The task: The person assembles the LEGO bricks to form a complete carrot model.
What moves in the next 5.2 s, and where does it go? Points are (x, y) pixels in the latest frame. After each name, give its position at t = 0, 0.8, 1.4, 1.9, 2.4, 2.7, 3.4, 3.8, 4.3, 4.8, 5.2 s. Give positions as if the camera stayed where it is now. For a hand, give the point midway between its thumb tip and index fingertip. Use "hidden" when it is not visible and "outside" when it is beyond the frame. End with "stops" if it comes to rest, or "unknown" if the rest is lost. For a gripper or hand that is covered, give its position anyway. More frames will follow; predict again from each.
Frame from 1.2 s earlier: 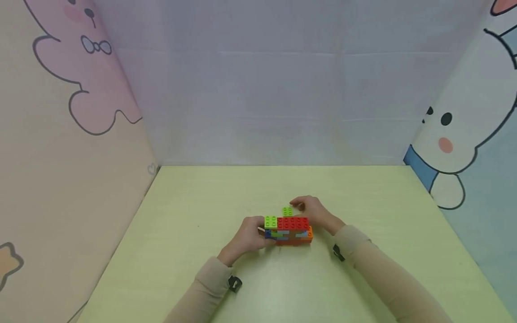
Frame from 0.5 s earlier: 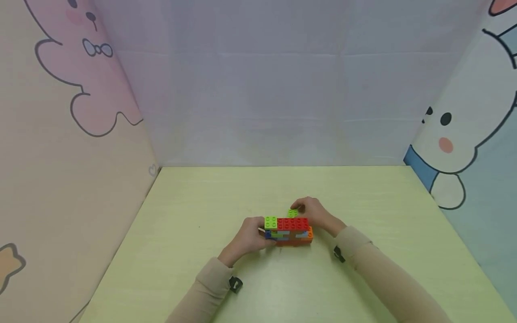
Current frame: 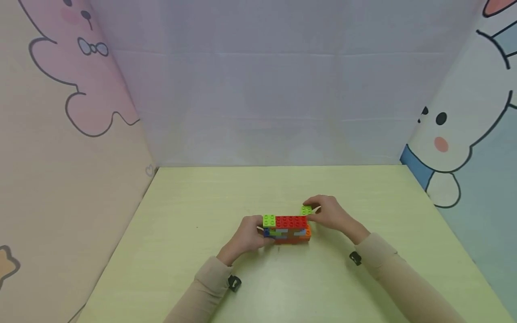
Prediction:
right hand: (302, 212) (306, 215) (303, 220) (301, 221) (301, 221) (301, 222) (300, 224) (301, 229) (299, 230) (298, 230) (297, 224)

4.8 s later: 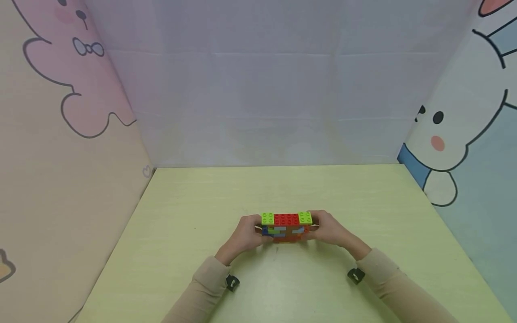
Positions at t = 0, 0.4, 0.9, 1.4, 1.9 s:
small lime green LEGO brick: (305, 218) (303, 207) (299, 195) (296, 192) (294, 197)
multicolored LEGO carrot model: (286, 229) (284, 222) (282, 216) stops
left hand: (271, 233) (270, 228) (267, 216) (265, 212) (266, 217)
right hand: (296, 230) (296, 224) (295, 216) stops

